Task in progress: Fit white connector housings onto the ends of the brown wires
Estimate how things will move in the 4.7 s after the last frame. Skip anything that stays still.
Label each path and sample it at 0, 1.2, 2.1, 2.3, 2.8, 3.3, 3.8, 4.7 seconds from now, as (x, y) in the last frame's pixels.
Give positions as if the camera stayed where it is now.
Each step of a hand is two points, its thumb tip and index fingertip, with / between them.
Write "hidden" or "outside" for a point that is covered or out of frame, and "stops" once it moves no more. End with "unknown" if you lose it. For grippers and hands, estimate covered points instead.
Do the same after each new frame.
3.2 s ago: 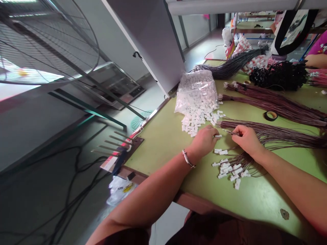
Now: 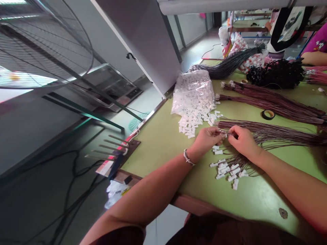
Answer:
white connector housing: (224, 135) (224, 135) (223, 134) (225, 136) (225, 136) (227, 158) hidden hidden
white connector housing: hidden hidden hidden hidden hidden (205, 131) (207, 129) (219, 132)
brown wire lead: (230, 135) (230, 135) (231, 132) (232, 134) (232, 135) (241, 154) hidden hidden
left hand: (227, 136)/(225, 137) (226, 136)/(224, 139) (223, 135)/(224, 133) (224, 136)/(225, 138) (224, 138)/(224, 141) (225, 155)/(227, 156) (207, 131)/(212, 130) (221, 130)/(221, 132)
right hand: (230, 136)/(230, 137) (231, 135)/(228, 137) (232, 134)/(234, 137) (231, 136)/(232, 138) (232, 137)/(234, 139) (231, 129)/(231, 132) (229, 134)/(230, 135) (231, 134)/(230, 135)

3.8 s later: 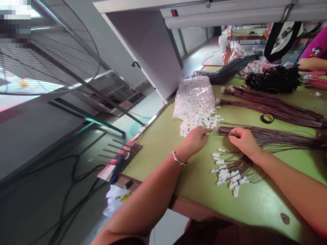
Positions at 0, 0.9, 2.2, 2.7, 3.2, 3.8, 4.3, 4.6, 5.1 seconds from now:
white connector housing: (208, 133) (219, 136) (223, 138) (224, 139) (220, 150) hidden hidden hidden hidden
white connector housing: hidden (208, 154) hidden hidden (209, 151) (216, 138) (217, 137) stops
brown wire lead: (230, 135) (230, 136) (232, 138) (232, 139) (232, 152) hidden hidden hidden hidden
left hand: (208, 135)/(213, 134) (221, 134)/(221, 135) (224, 140)/(226, 142) (224, 141)/(228, 142) (211, 154)/(209, 151) (217, 136)/(217, 134) (218, 139)/(217, 135) (219, 140)/(215, 136) (219, 141)/(214, 137)

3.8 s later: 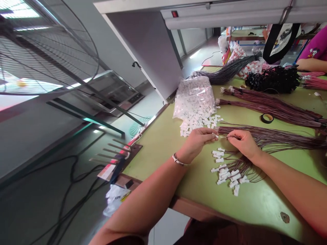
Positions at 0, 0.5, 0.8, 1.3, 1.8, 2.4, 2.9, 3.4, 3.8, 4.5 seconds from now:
white connector housing: (216, 137) (218, 137) (219, 137) (219, 137) (223, 138) (221, 136) (222, 138) stops
left hand: (218, 135)/(218, 134) (219, 138)/(217, 134) (219, 139)/(216, 136) (219, 140)/(215, 137) (222, 141)/(219, 139) (221, 139)/(217, 137) (226, 141)/(225, 138) (230, 141)/(226, 139) (229, 141)/(225, 139) (226, 142)/(224, 140)

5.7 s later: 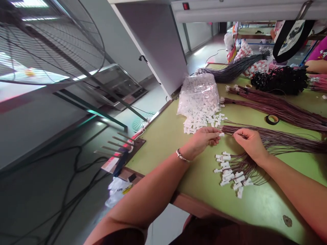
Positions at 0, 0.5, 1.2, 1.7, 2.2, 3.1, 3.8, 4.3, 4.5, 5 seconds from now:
white connector housing: (221, 135) (223, 137) (225, 138) (226, 139) (227, 140) hidden hidden hidden hidden hidden
left hand: (221, 135)/(222, 134) (222, 135)/(223, 139) (225, 139)/(227, 139) (227, 140)/(230, 140) (228, 141)/(230, 143) (205, 131)/(200, 131) (222, 136)/(226, 136) (225, 135)/(224, 136) (227, 136)/(225, 136) (230, 138)/(226, 137)

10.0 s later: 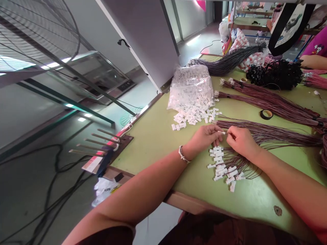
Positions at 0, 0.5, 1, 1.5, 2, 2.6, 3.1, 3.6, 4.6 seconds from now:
left hand: (224, 135)/(222, 136) (222, 139)/(224, 140) (214, 124)/(220, 126) (184, 109)/(189, 108) (186, 125)/(188, 126) (181, 118)/(183, 116) (200, 128)/(202, 130) (219, 123)/(217, 121) (220, 124)/(217, 126)
right hand: (229, 136)/(228, 139) (229, 137)/(230, 140) (223, 134)/(224, 131) (225, 123)/(225, 125) (222, 135)/(223, 135) (227, 124)/(226, 125) (228, 126)/(230, 129) stops

